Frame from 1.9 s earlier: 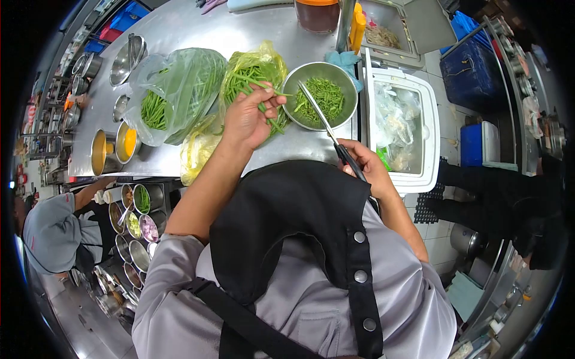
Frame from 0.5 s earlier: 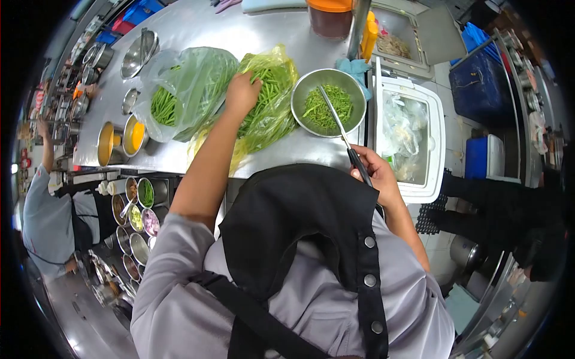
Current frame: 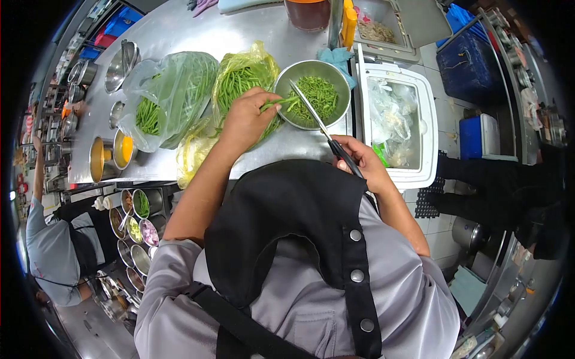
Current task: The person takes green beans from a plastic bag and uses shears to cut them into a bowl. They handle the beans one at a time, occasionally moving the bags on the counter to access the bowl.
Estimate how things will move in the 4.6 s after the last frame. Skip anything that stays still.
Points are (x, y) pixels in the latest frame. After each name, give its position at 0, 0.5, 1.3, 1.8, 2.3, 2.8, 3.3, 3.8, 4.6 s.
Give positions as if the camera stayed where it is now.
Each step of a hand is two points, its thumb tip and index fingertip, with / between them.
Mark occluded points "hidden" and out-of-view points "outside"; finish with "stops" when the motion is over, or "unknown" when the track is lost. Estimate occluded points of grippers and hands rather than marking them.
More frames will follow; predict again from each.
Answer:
yellow plastic bag of green beans: (239, 94) (239, 94) (239, 94) (239, 94) (239, 94) (236, 106) (235, 109) (235, 105) (254, 111)
small bunch of green beans: (274, 103) (266, 109) (193, 87) hidden hidden hidden hidden hidden hidden
left hand: (278, 108)/(277, 101) (281, 95)/(278, 95) (206, 83)/(202, 86) (158, 103)/(149, 98) (229, 98)/(212, 92) (226, 88)/(220, 81) (223, 87)/(221, 82) (218, 67)/(218, 61) (255, 90)/(247, 87)

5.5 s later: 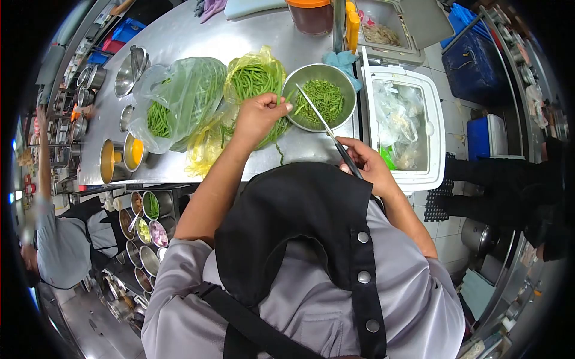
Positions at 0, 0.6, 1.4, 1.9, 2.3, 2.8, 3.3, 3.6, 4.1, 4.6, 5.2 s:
small bunch of green beans: (279, 105) (282, 104) (265, 90) (252, 85) (243, 83) (244, 88) (261, 94) (261, 96) (257, 97) (264, 96) (291, 131)
single green bean: (279, 153) (279, 153) (279, 153) (279, 153) (279, 153) (279, 153) (279, 153) (279, 153) (279, 153) (279, 153) (261, 157)
left hand: (290, 106)/(285, 106) (283, 112)/(278, 107) (262, 87)/(266, 84) (252, 81)/(251, 80) (244, 81)/(245, 78) (248, 85)/(246, 83) (266, 91)/(263, 90) (269, 94)/(266, 92) (269, 93)/(267, 93) (266, 94)/(268, 94) (296, 136)/(287, 130)
right hand: (338, 169)/(338, 144) (342, 167)/(340, 142) (342, 166)/(340, 143) (341, 172)/(337, 145) (342, 169)/(337, 145) (343, 168)/(337, 143) (341, 160)/(338, 140) (339, 156)/(338, 140) (337, 172)/(333, 145) (335, 165)/(332, 148) (341, 161)/(340, 144)

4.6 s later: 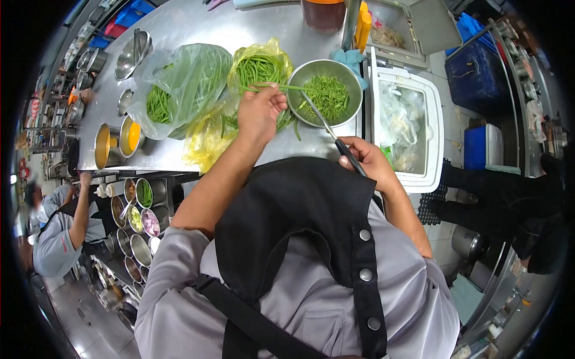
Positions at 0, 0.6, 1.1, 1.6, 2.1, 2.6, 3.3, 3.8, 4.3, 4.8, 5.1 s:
black-handled kitchen shears: (334, 136) (341, 133) (343, 137) (345, 135) (344, 133) (339, 135) (344, 129) (335, 125) (328, 146) (353, 152) (347, 138)
small bunch of green beans: (271, 87) (294, 125) (254, 111) (281, 101) (271, 90) (281, 100) (273, 106) (154, 103) hidden hidden hidden
single green bean: (297, 130) (270, 142) (248, 152) (262, 141) hidden hidden hidden hidden hidden hidden hidden
left hand: (273, 85)/(275, 86) (298, 130)/(290, 124) (270, 115)/(267, 115) (292, 110)/(288, 104) (282, 91)/(279, 88) (292, 86)/(286, 86) (276, 88)/(269, 88) (154, 100)/(154, 97) (259, 86)/(259, 78) (264, 95)/(259, 93) (263, 98)/(262, 96)
right hand: (338, 162)/(336, 144) (344, 158)/(343, 141) (348, 166)/(345, 145) (352, 167)/(347, 142) (350, 162)/(347, 142) (346, 168)/(342, 141) (347, 160)/(347, 137) (341, 156)/(340, 136) (323, 181)/(333, 157) (349, 184)/(358, 160) (350, 173)/(354, 147)

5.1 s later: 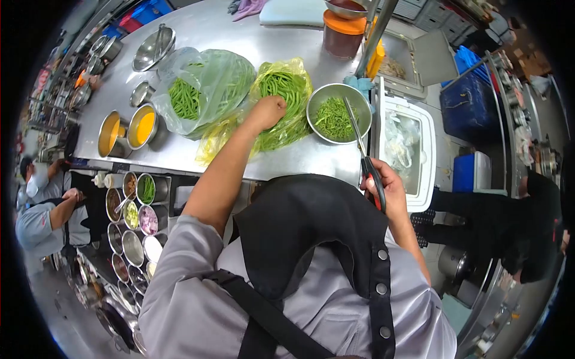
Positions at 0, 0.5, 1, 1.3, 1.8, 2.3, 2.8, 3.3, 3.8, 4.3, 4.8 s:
black-handled kitchen shears: (362, 151) (355, 147) (350, 155) (350, 156) (350, 160) (358, 152) (352, 153) (355, 152) (351, 152) (355, 152) (355, 141)
small bunch of green beans: hidden hidden (298, 105) (312, 124) (315, 108) (315, 113) (305, 94) (308, 96) (310, 100) (212, 85) hidden
left hand: (283, 111)/(282, 109) (291, 101)/(286, 99) (301, 102)/(306, 100) (316, 122)/(319, 120) (320, 114)/(313, 115) (319, 113)/(317, 112) (305, 93)/(304, 90) (311, 96)/(307, 93) (316, 102)/(311, 98) (229, 85)/(223, 80) (241, 106)/(239, 97)
right hand: (364, 180)/(366, 160) (356, 177)/(357, 156) (353, 188)/(352, 163) (350, 187)/(351, 164) (345, 198)/(356, 167) (356, 177)/(358, 161) (355, 186)/(355, 159) (353, 178)/(356, 157) (352, 181)/(353, 158) (360, 176)/(358, 161) (354, 168)/(355, 148)

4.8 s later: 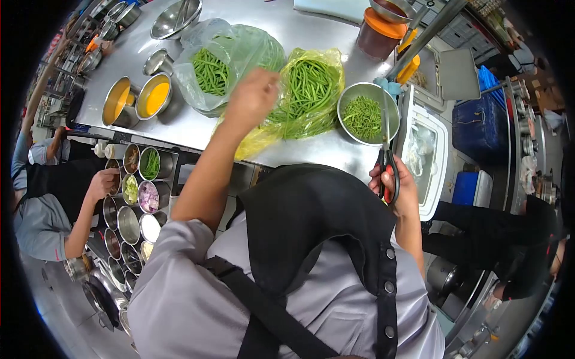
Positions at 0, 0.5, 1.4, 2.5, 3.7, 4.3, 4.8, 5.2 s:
black-handled kitchen shears: (386, 146) (387, 159) (380, 153) (382, 158) stops
left hand: (275, 89)/(274, 79) (281, 99)/(277, 97) (295, 87)/(290, 85) (347, 116)/(348, 115) (347, 117)/(350, 113) (349, 120)/(351, 118) stops
right hand: (383, 173)/(384, 153) (379, 186)/(384, 167) (377, 181)/(381, 161) (382, 183)/(381, 166) (381, 180)/(382, 164) (379, 183)/(380, 165) (378, 184)/(379, 165) (379, 178)/(378, 165)

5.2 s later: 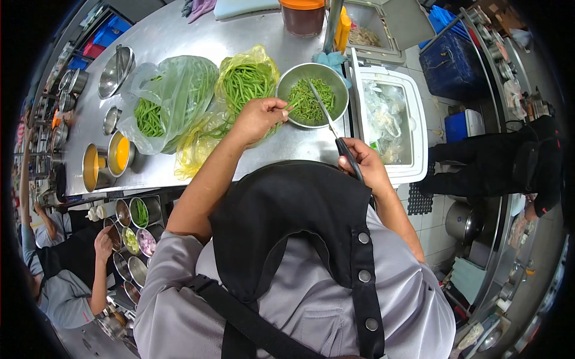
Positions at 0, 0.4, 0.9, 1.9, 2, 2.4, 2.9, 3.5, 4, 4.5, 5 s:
small bunch of green beans: (282, 111) (283, 112) (268, 96) (273, 92) (273, 91) (274, 85) (272, 87) hidden hidden hidden hidden
left hand: (287, 113)/(291, 111) (289, 110)/(293, 106) (267, 82)/(268, 79) (273, 82)/(274, 79) (271, 78)/(270, 75) (272, 74)/(270, 71) (273, 77)/(272, 74) (143, 110)/(143, 108) (231, 117)/(237, 105) (244, 84)/(253, 71) (255, 79)/(262, 61)

